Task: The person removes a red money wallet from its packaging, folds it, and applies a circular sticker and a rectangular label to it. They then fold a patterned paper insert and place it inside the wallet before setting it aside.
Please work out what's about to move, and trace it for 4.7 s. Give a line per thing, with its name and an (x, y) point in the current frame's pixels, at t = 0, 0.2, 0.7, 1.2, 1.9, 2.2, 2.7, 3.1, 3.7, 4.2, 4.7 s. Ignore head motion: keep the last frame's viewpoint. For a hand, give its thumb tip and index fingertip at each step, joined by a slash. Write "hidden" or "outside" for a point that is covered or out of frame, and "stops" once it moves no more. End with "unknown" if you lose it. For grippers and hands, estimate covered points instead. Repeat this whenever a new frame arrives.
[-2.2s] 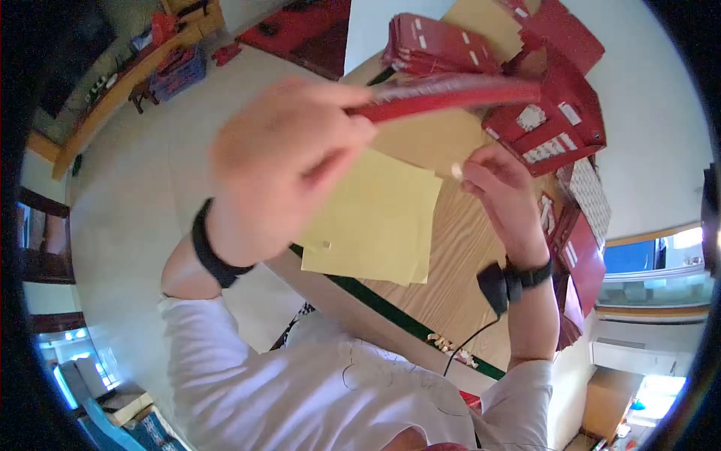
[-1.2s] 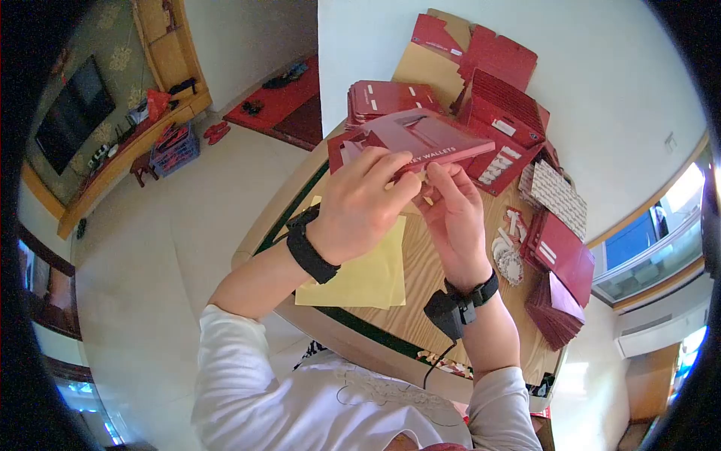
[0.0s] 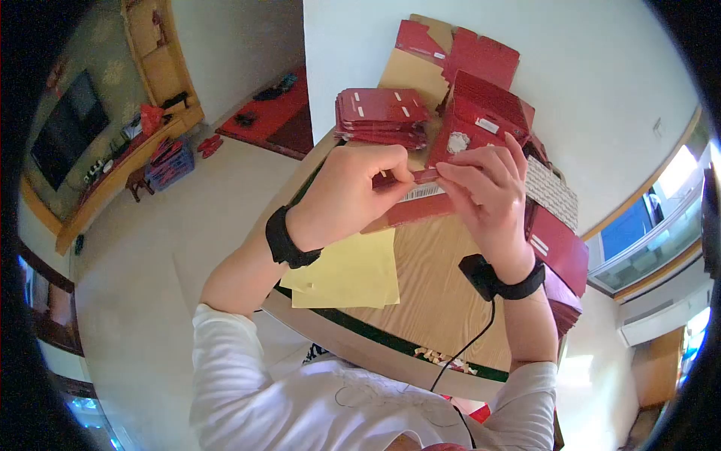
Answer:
red money wallet package with windows: (426, 194) (434, 210) (429, 240) (425, 238) (495, 190) (439, 217) (484, 272) (426, 288) (422, 293) (507, 275) (471, 290)
yellow paper sheets: (347, 268) (347, 268) (347, 268) (347, 268) (347, 268) (347, 268) (347, 254) (334, 234) stops
left hand: (406, 188)/(402, 180) (433, 196)/(426, 187) (444, 204)/(448, 188) (446, 200)/(438, 188) (403, 181)/(431, 203) (396, 258)/(404, 237) (352, 316)/(361, 282) (369, 272)/(375, 252) (402, 294)/(413, 275) (385, 247)/(389, 221) (435, 256)/(455, 225)
right hand: (445, 183)/(451, 169) (457, 194)/(463, 182) (471, 203)/(470, 192) (477, 205)/(480, 190) (503, 244)/(501, 222) (508, 270)/(536, 230) (524, 306)/(522, 293) (480, 348)/(479, 348) (430, 302)/(429, 277) (503, 298)/(500, 269) (492, 272)/(483, 241)

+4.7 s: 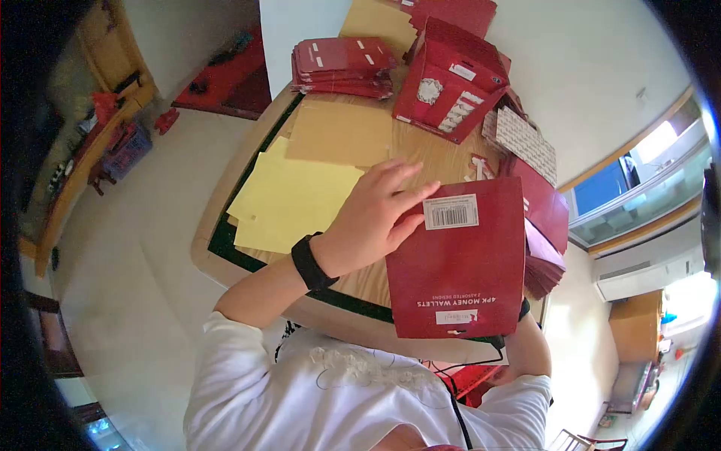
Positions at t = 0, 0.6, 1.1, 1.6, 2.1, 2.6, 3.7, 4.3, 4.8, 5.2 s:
red money wallet package with windows: (458, 257) (427, 267) (408, 273) (411, 270) (416, 286) (507, 268) (445, 248) (462, 243) (462, 238) (460, 237)
left hand: (414, 218)/(437, 183) (412, 223)/(436, 204) (339, 248)/(344, 233) (369, 286)/(378, 264) (379, 296)/(397, 277) (357, 250)/(364, 234) (401, 239)/(405, 229) (422, 247)/(426, 228) (430, 246)/(436, 227) (430, 246)/(428, 221)

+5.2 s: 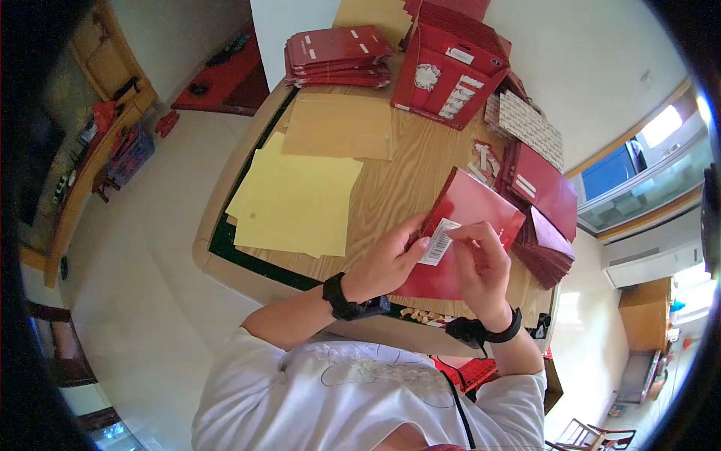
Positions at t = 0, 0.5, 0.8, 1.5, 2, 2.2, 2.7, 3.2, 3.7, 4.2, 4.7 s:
red money wallet package with windows: (462, 229) (462, 232) (461, 233) (462, 233) (462, 234) (461, 234) (460, 235) (424, 293) (423, 312) (426, 310) (429, 311)
left hand: (430, 239)/(428, 213) (431, 241)/(433, 217) (430, 241)/(434, 218) (430, 243)/(435, 219) (431, 242)/(434, 217) (430, 242)/(433, 217) (429, 240)/(431, 219) (388, 259)/(393, 252) (379, 304)/(379, 298) (380, 304)/(384, 297) (388, 301)/(389, 296)
right hand: (459, 243)/(460, 233) (444, 271)/(441, 263) (454, 264)/(456, 256) (456, 257)/(458, 252) (456, 255)/(457, 248) (453, 258)/(453, 251) (455, 244)/(454, 231) (435, 247)/(429, 227) (405, 300)/(404, 292) (408, 317)/(395, 302) (419, 277)/(417, 255)

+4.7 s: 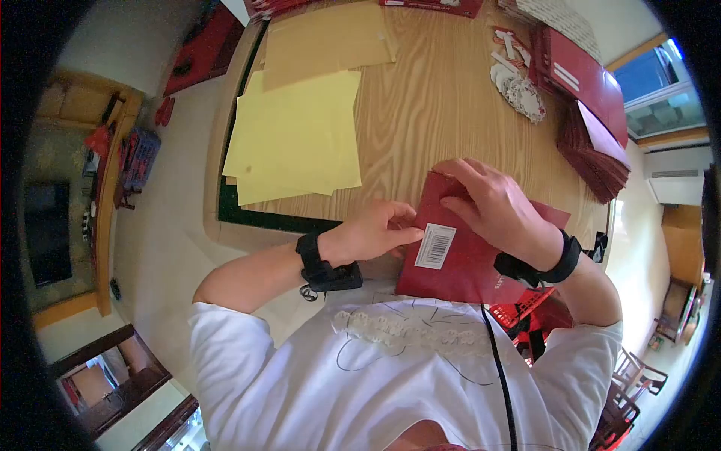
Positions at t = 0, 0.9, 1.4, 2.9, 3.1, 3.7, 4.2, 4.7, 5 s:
red money wallet package with windows: (473, 239) (472, 241) (474, 239) (352, 103) (351, 105) (351, 104) (326, 83) (277, 76) (264, 85)
red money wallet card: hidden hidden hidden (594, 68) (594, 68) (590, 77) (591, 71) (606, 47) (631, 43)
left hand: (420, 236)/(422, 227) (416, 237)/(422, 229) (426, 234)/(424, 232) (276, 99)/(286, 87) (263, 107)/(259, 87) (348, 170)/(348, 127) (310, 144)/(312, 126) (263, 124)/(263, 110) (250, 137)/(249, 124)
right hand: (453, 202)/(446, 173) (452, 201)/(443, 174) (453, 198)/(444, 171) (509, 183)/(506, 161) (530, 174)/(530, 153) (560, 84)/(562, 73) (574, 73)/(570, 71) (622, 57)/(627, 61) (678, 119)/(683, 101)

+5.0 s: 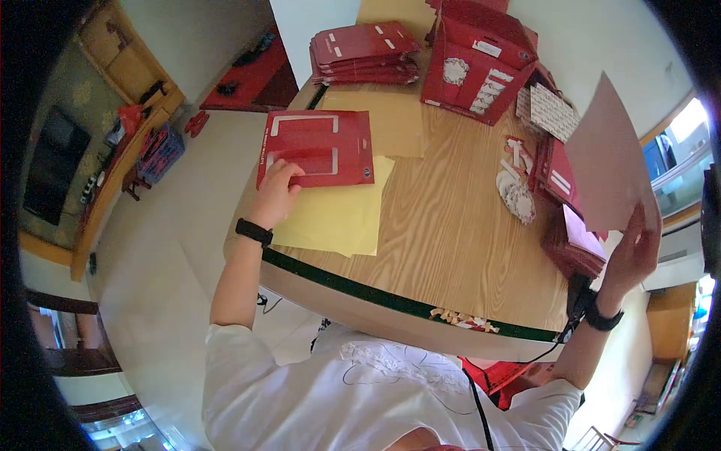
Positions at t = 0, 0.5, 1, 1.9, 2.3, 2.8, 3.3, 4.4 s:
red money wallet card: (608, 158) (481, 190) (485, 228) (479, 244) (468, 246) (463, 272) (458, 244) (452, 286)
left hand: (295, 188)/(298, 176) (402, 231)/(418, 211) (409, 235)/(422, 203) (448, 271)/(453, 234) (437, 253)/(440, 228) (449, 284)/(461, 236) (414, 216)/(438, 201) (445, 270)/(439, 277)
right hand: (638, 213)/(646, 197) (461, 279)/(450, 259) (557, 245)/(559, 214) (510, 267)/(519, 242) (500, 269)/(501, 244) (474, 289)/(459, 239) (453, 273)/(454, 224) (480, 259)/(478, 251)

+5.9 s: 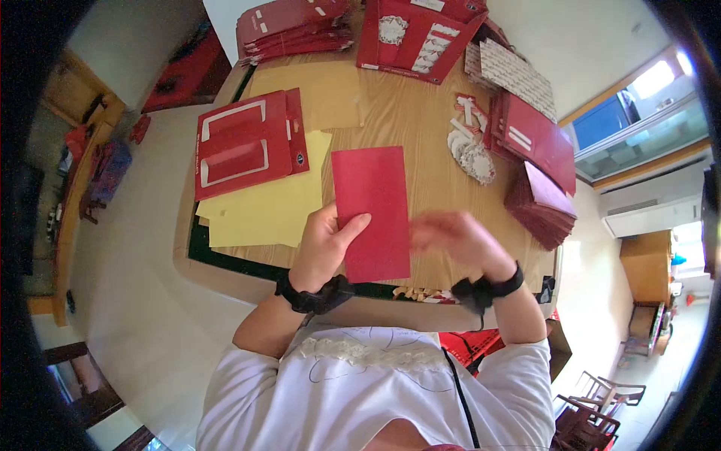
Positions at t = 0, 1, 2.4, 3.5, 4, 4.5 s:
red money wallet card: (373, 214) (363, 226) (335, 211) (340, 215) (356, 229) (367, 232)
white scalloped round sticker: hidden (371, 218) (337, 211) (342, 215) (358, 227) (370, 230)
small square adhesive pad: hidden hidden hidden (357, 83) (357, 227) (370, 228)
left hand: (368, 215)/(372, 205) (359, 219)/(360, 227) (329, 208)/(335, 209) (333, 211)/(340, 217) (352, 223)/(358, 229) (350, 227)/(362, 232)
right hand: (420, 236)/(410, 229) (385, 146)/(386, 145) (356, 95)/(356, 92) (361, 84)/(361, 79) (380, 237)/(364, 225) (391, 269)/(384, 255)

